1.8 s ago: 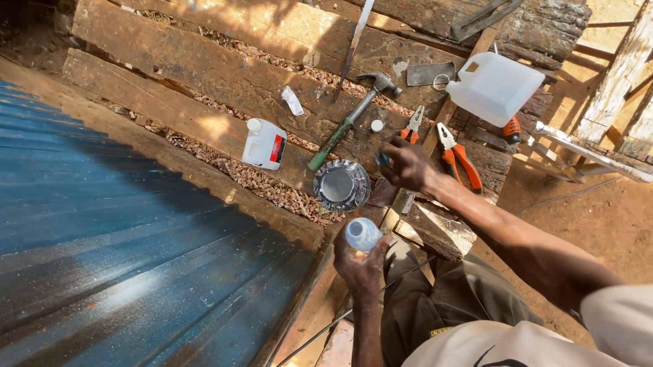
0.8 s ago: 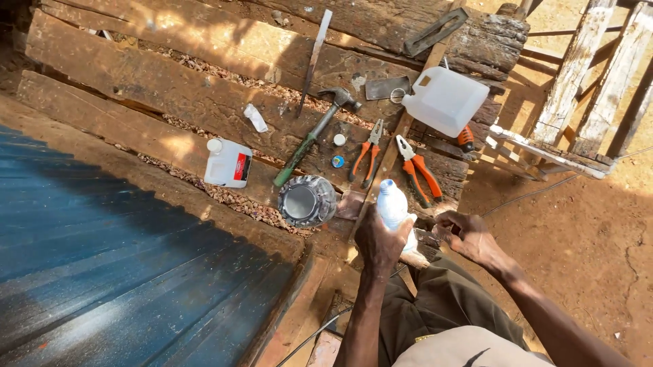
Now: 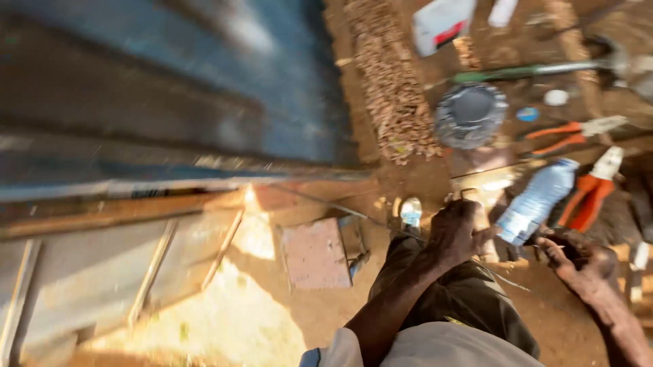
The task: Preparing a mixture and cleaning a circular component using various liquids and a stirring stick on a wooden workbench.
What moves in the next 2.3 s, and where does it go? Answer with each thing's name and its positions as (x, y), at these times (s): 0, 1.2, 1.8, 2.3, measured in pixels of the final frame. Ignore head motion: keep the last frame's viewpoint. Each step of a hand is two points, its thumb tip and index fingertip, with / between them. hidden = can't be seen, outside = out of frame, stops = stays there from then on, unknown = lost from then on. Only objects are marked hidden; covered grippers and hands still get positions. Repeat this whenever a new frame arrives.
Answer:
left hand: (500, 232)/(475, 220) outside (198, 331)/(201, 329) (177, 259)/(177, 254)
right hand: (546, 246)/(546, 236) (340, 335)/(341, 328) (292, 289)/(293, 291) (241, 233)/(236, 230)

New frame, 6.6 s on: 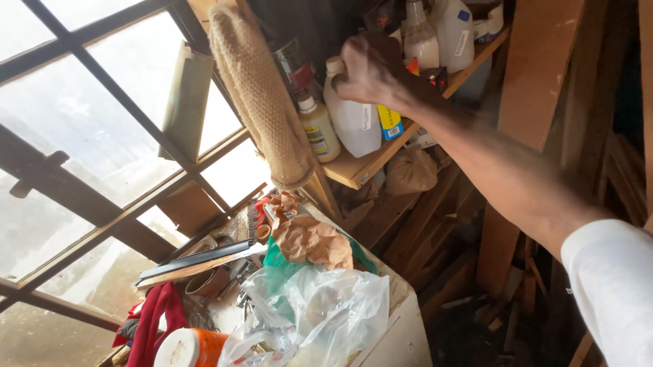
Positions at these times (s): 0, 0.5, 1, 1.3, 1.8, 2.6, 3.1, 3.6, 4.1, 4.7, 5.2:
white lacquer jug with red label: (354, 114) (466, 204) outside outside outside outside outside outside outside outside outside
white jug cap: (335, 65) (458, 137) outside outside outside outside outside hidden hidden hidden hidden
right hand: (347, 75)/(361, 80) (488, 179)/(517, 187) outside outside outside outside outside outside outside outside outside

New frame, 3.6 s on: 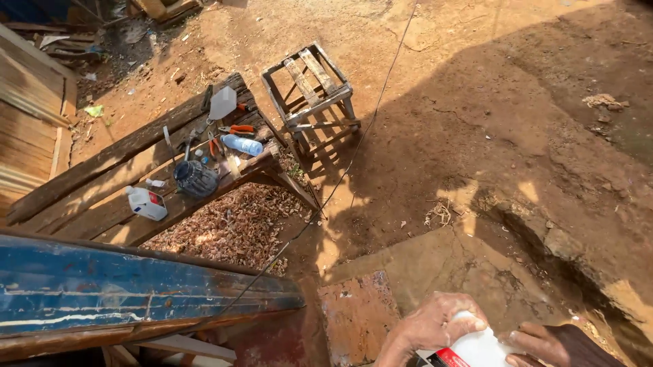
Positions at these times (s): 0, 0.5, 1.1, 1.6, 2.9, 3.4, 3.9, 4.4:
white lacquer jug with red label: (475, 349) (425, 212) (335, 136) (285, 105) (238, 117) (231, 119) (246, 120) (254, 98)
white jug cap: hidden hidden hidden hidden (253, 103) (255, 123) stops
left hand: (483, 322)/(485, 326) (418, 186)/(422, 193) (325, 124)/(325, 130) (274, 97)/(276, 105) (232, 116)/(235, 120) (229, 116)/(233, 126) (234, 108)/(244, 114) (234, 96)/(244, 110)
right hand: (520, 364)/(508, 336) (451, 208)/(444, 199) (340, 126)/(351, 123) (291, 98)/(288, 102) (256, 104)/(254, 104) (251, 116)/(248, 114) (267, 137)/(261, 119) (259, 103)/(259, 91)

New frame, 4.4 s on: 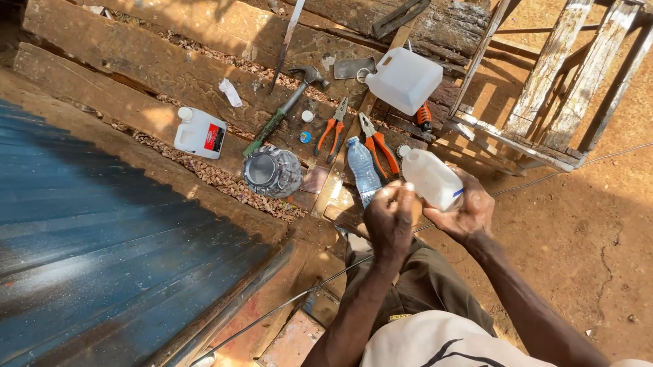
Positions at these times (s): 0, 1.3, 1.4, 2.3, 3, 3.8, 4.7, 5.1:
clear plastic water bottle: (364, 172) (374, 205) (374, 206) (373, 209) (367, 209) (366, 206) (320, 231) (308, 234)
white lacquer jug with red label: (432, 179) (451, 192) (451, 192) (448, 191) (442, 190) (439, 188) (385, 195) (358, 191)
left hand: (406, 185)/(398, 188) (373, 218)/(362, 190) (374, 217)/(361, 190) (374, 217)/(359, 195) (368, 217)/(355, 194) (367, 217)/(352, 193) (343, 234)/(318, 218) (331, 237)/(305, 223)
right hand: (428, 198)/(451, 178) (460, 222)/(482, 186) (459, 222)/(476, 183) (467, 220)/(457, 178) (462, 220)/(448, 178) (454, 219)/(441, 161) (385, 219)/(402, 188) (365, 215)/(370, 178)

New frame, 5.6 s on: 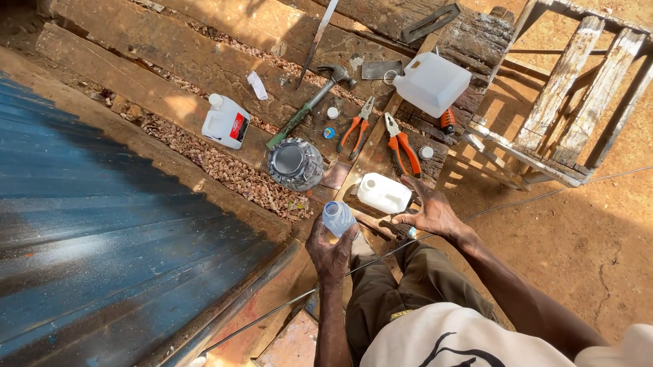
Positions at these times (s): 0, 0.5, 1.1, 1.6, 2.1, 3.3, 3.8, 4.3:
clear plastic water bottle: (339, 219) (343, 218) (349, 221) (378, 228) (378, 228) (374, 226) (372, 226) (365, 231)
left hand: (359, 225)/(334, 210) (364, 225)/(338, 207) (365, 228)/(345, 207) (383, 240)/(374, 212) (383, 241)/(374, 214) (380, 240)/(371, 211) (378, 243)/(367, 211) (377, 240)/(357, 204)
right hand: (395, 222)/(403, 178) (423, 159)/(425, 149) (377, 169)/(385, 153) (367, 197)/(371, 191) (362, 198)/(369, 190) (366, 190)/(379, 182) (369, 181)/(390, 182) (354, 187)/(366, 185)

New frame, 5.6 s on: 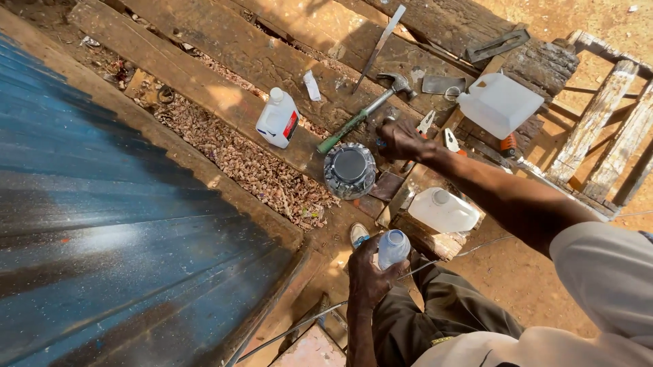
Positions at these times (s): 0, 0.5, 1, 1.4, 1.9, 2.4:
clear plastic water bottle: (393, 250) (419, 239) (504, 272) (564, 300) (614, 342) (577, 325)
blue bottle cap: (381, 143) (450, 226) (574, 274) hidden hidden hidden
left hand: (408, 261)/(388, 236) (430, 257)/(413, 223) (511, 293)/(500, 253) (549, 308)/(534, 266) outside/(586, 318) (560, 331)/(545, 288)
right hand: (381, 144)/(384, 146) (456, 232)/(443, 219) (576, 283)/(562, 269) (627, 294)/(641, 313) outside (652, 321)/(631, 337)

